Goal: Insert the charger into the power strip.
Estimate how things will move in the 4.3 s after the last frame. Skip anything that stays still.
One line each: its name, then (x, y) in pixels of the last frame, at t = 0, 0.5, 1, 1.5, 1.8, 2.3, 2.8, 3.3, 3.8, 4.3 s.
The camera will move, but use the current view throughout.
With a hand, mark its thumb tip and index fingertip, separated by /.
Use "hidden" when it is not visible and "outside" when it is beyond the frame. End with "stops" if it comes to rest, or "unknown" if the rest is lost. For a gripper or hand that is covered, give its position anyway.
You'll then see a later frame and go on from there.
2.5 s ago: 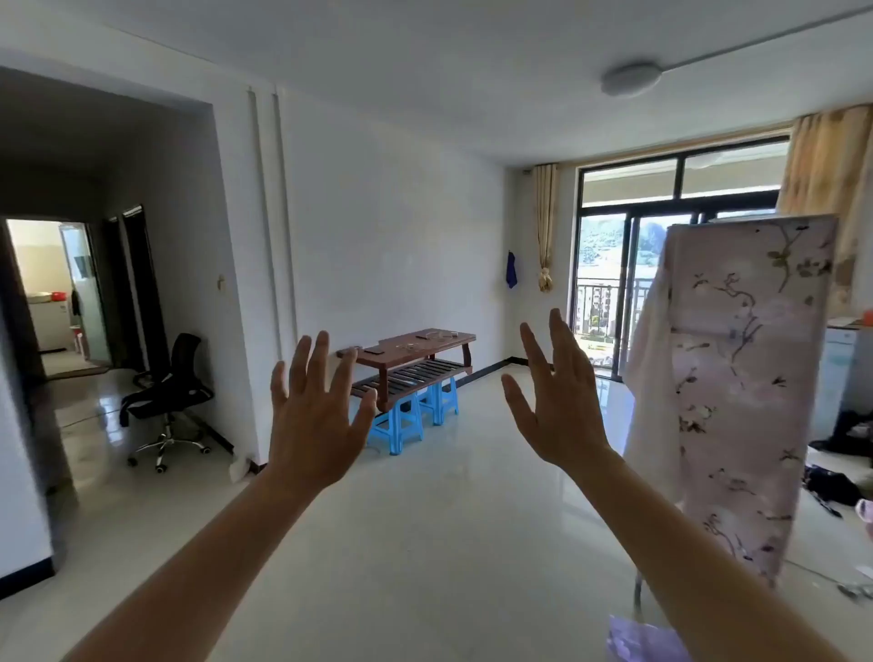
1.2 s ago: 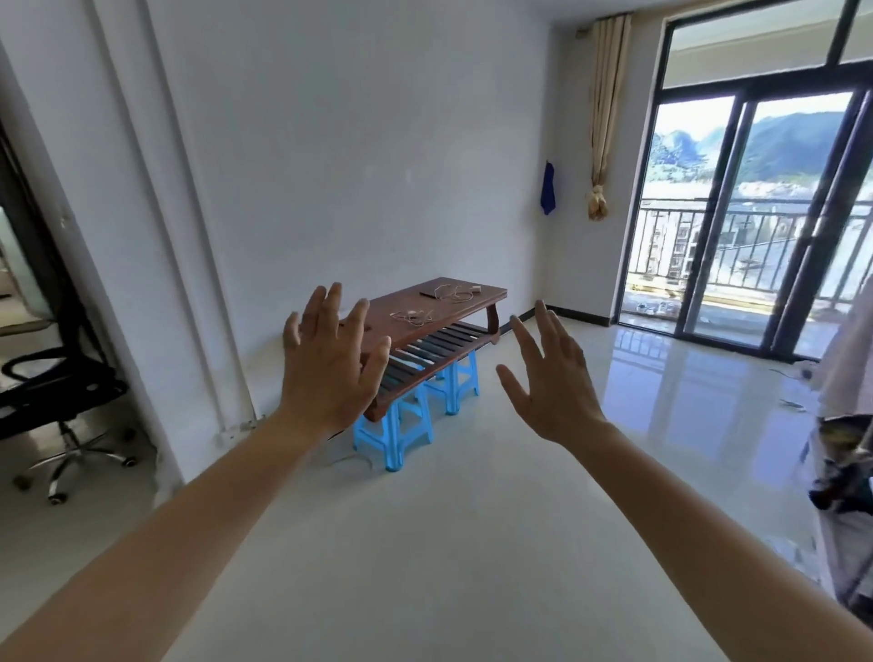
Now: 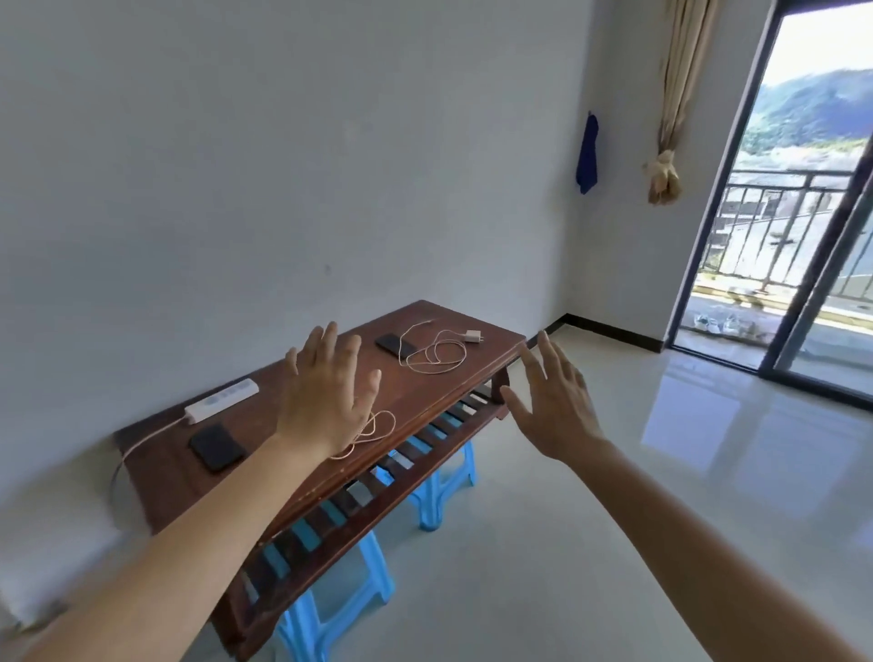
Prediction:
white charger plug: hidden hidden (337, 414) (337, 414) (344, 398) (308, 357) (293, 368) (246, 382) (224, 388) (214, 389)
white charging cable: (371, 429) (371, 429) (371, 429) (371, 429) (371, 429) (329, 383) (317, 397) (306, 402) (291, 401) (292, 392)
left hand: (375, 370)/(355, 342) (435, 310)/(420, 300) (375, 375)/(354, 376) (308, 418)/(289, 420) (300, 444)/(288, 440) (293, 442)/(286, 440) (258, 430)/(250, 428) (199, 417)/(191, 408) (195, 426)/(191, 414) (189, 428)/(187, 414)
right hand: (503, 389)/(522, 343) (498, 317)/(506, 297) (416, 347)/(410, 334) (344, 404)/(339, 393) (349, 399)/(348, 391) (305, 360)/(305, 350) (291, 363)/(300, 357) (259, 380)/(247, 373) (229, 384)/(228, 380) (220, 380)/(212, 380)

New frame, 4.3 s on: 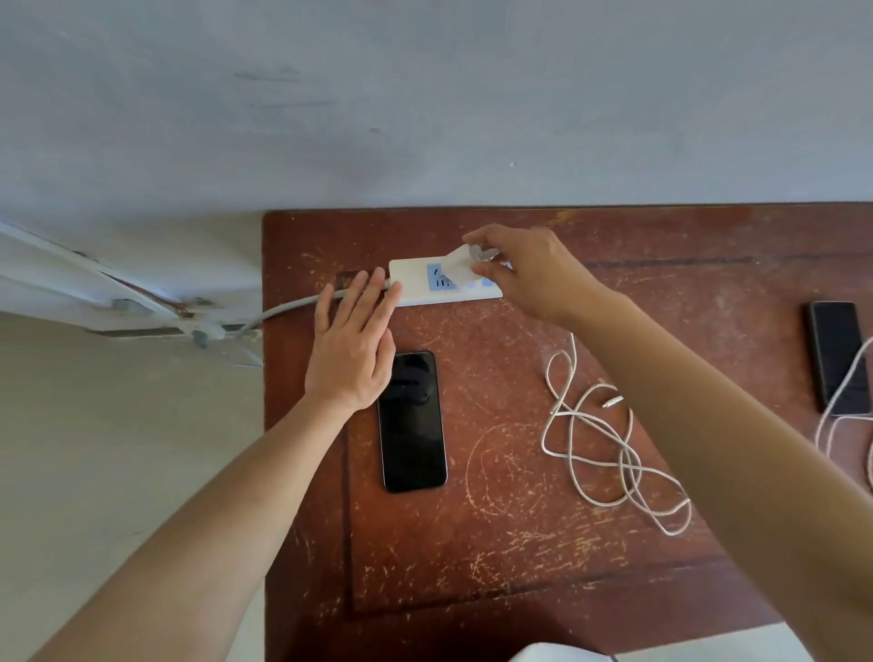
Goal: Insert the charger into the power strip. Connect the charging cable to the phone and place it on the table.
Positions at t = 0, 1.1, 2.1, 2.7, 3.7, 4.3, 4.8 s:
white charger plug: (462, 266) (429, 276) (447, 278) stops
white charging cable: (607, 448) (603, 454) (585, 427) (585, 427) (623, 480) (612, 479) (639, 472)
left hand: (384, 326)/(393, 282) (361, 326)/(379, 282) (510, 486)/(500, 434) (525, 539)/(523, 473) (524, 536)/(524, 472) (576, 521)/(563, 481) (521, 489)/(532, 452)
right hand: (484, 261)/(469, 237) (464, 282)/(431, 263) (626, 492)/(634, 459) (666, 459)/(691, 423) (714, 541)/(699, 507) (664, 561)/(656, 537) (604, 539)/(579, 538)

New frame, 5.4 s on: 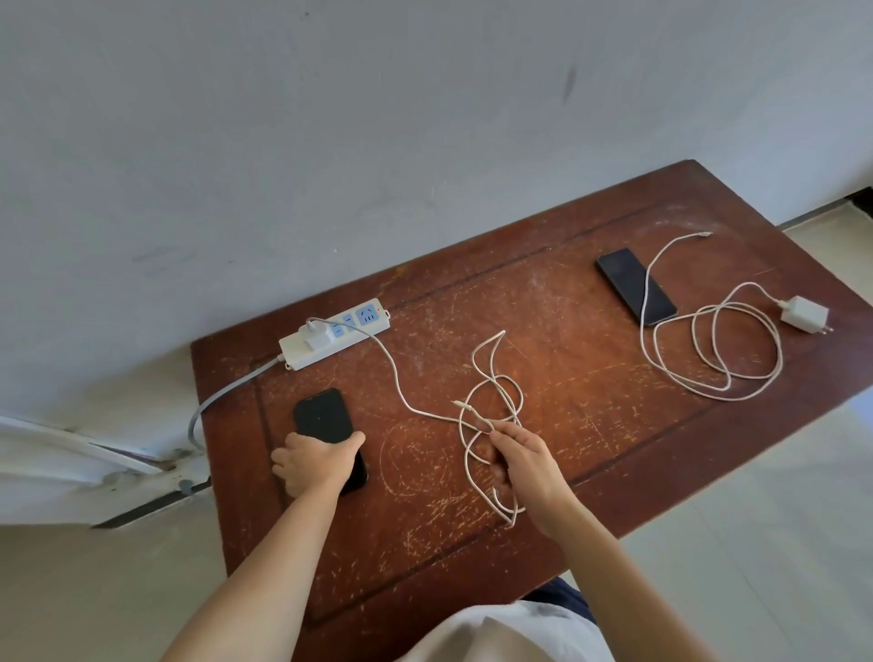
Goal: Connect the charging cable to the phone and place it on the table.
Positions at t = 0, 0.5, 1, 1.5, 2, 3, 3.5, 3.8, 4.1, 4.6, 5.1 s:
white charging cable: (490, 416) (473, 439) (496, 448) (509, 456) (510, 465) (509, 463) (499, 466) (497, 465) (488, 464) (479, 465) (486, 468)
black smartphone: (329, 434) (320, 379) (366, 351) (371, 349) (364, 354) (363, 332) (364, 334) (361, 335) (365, 346) (374, 355) (379, 359)
left hand: (361, 433)/(302, 447) (301, 355)/(331, 349) (312, 344)/(361, 315) (323, 329)/(377, 297) (323, 329)/(376, 300) (286, 303)/(381, 280) (283, 308)/(385, 285) (283, 307)/(384, 288) (309, 306)/(380, 294) (321, 329)/(370, 312) (329, 351)/(372, 333)
right hand: (492, 436)/(471, 428) (479, 349)/(449, 362) (518, 349)/(477, 361) (495, 386)/(474, 385) (490, 393)/(471, 399) (479, 402)/(463, 421) (472, 404)/(457, 419) (462, 402)/(447, 421) (465, 388)/(442, 393) (456, 406)/(434, 411) (461, 412)/(441, 423)

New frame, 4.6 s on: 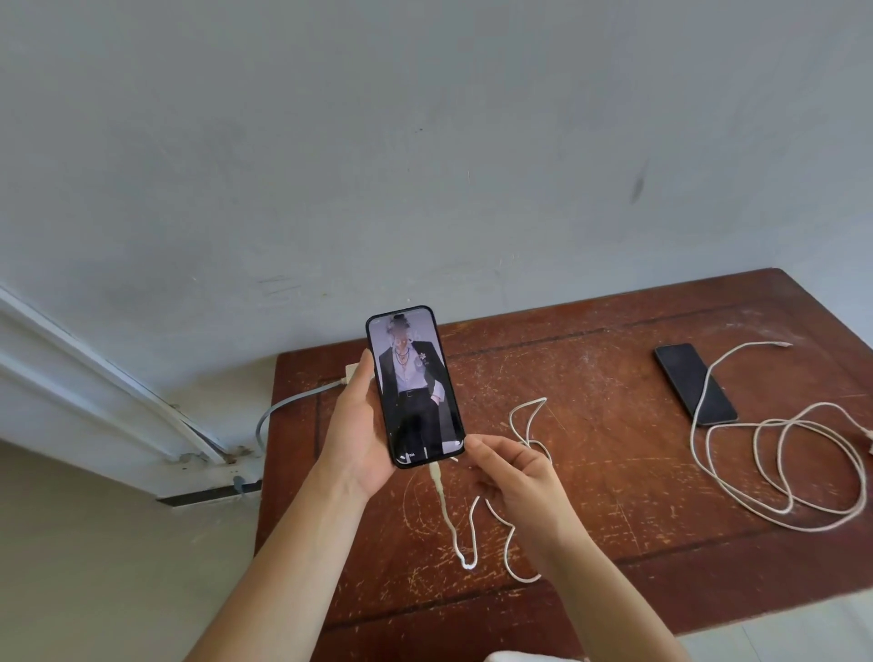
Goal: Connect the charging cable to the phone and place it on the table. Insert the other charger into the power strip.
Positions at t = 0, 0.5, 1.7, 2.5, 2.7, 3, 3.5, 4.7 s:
white charging cable: (488, 509) (493, 513) (512, 485) stops
black smartphone: (416, 386) (418, 391) (379, 478) (380, 479) (370, 468) stops
white charging cable: (782, 468) (782, 468) (782, 468) (782, 468) (782, 468) (782, 468) (782, 468) (835, 457)
left hand: (377, 354)/(419, 349) (379, 373)/(415, 365) (354, 470)/(361, 460) (361, 470)/(356, 466) (429, 465)/(416, 440) (618, 476)/(593, 443) (775, 466)/(744, 424) (777, 470)/(744, 445)
right hand: (469, 439)/(453, 442) (473, 446)/(456, 454) (397, 525)/(394, 513) (450, 505)/(452, 487) (546, 493)/(556, 473) (745, 540)/(763, 510) outside outside/(860, 409)

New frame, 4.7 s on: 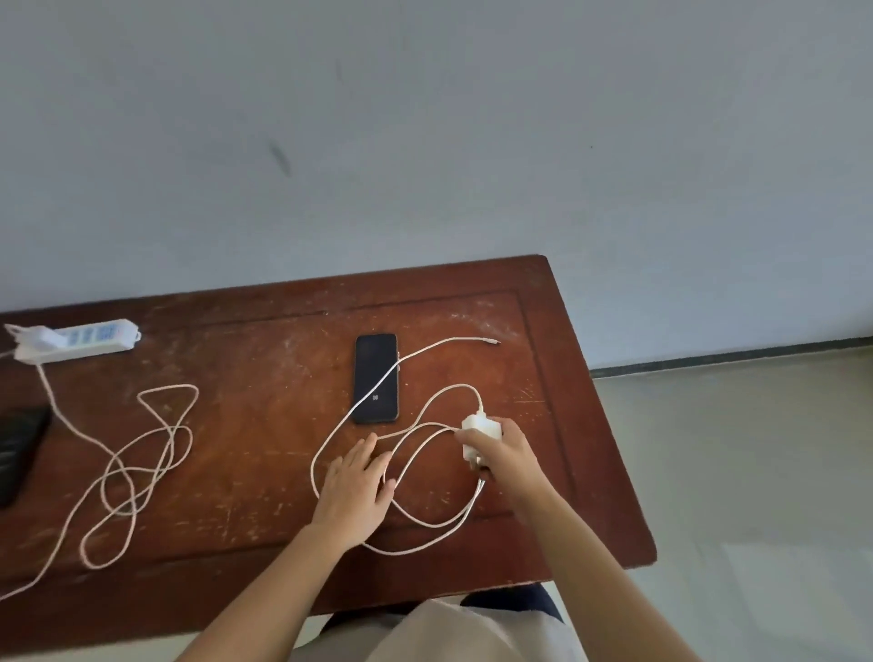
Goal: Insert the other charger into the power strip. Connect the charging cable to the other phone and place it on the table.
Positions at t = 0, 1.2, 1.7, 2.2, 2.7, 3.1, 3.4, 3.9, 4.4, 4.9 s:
larger white charger plug: (480, 438) (105, 377) (99, 334) (101, 331) (101, 327) (88, 328) stops
white charging cable: (416, 471) (255, 508) (282, 474) (311, 480) (329, 481) (338, 483) (348, 489) (354, 499) stops
left hand: (393, 476)/(389, 447) (63, 452)/(69, 429) (78, 408)/(73, 365) (101, 387)/(88, 348) (95, 388)/(94, 355) (87, 388)/(81, 349) (82, 382)/(83, 349) (57, 377)/(66, 347) (128, 450)/(139, 426) (290, 420)/(289, 390)
right hand: (457, 432)/(473, 423) (110, 373)/(122, 375) (90, 336)/(123, 320) (97, 343)/(123, 315) (95, 337)/(121, 308) (82, 345)/(97, 313) (83, 343)/(102, 315) (77, 344)/(93, 298) (256, 440)/(267, 425) (395, 410)/(394, 416)

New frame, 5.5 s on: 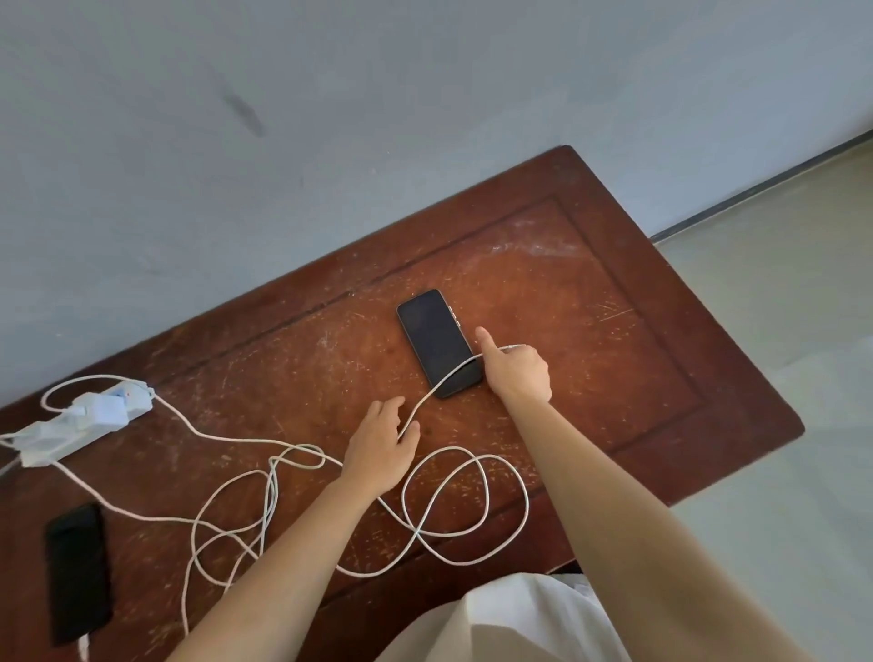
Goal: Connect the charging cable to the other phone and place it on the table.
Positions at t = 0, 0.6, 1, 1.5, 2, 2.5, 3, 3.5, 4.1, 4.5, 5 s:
white charging cable: (443, 498) (438, 497) (428, 493) (415, 495) (409, 483) (408, 483) (402, 494) stops
dark smartphone with light rim: (441, 343) (435, 341) (434, 367) (374, 403) (323, 389) (326, 411) (300, 366) (309, 360) (309, 355) (309, 365) (318, 366)
left hand: (415, 416)/(402, 395) (375, 407)/(370, 402) (350, 353)/(357, 367) (298, 289)/(334, 295) (214, 282)/(259, 270) (207, 297)/(266, 275) (108, 254)/(219, 245) (149, 256)/(226, 254) (153, 265)/(225, 263) (160, 264)/(232, 263) (180, 270)/(242, 268)
right hand: (487, 330)/(488, 366) (420, 375)/(475, 357) (424, 402)/(462, 392) (361, 485)/(411, 406) (406, 422)/(383, 414) (406, 451)/(381, 454) (381, 503)/(360, 496) (364, 503)/(351, 488) (363, 499)/(351, 477) (363, 490)/(349, 485) (363, 485)/(350, 511)

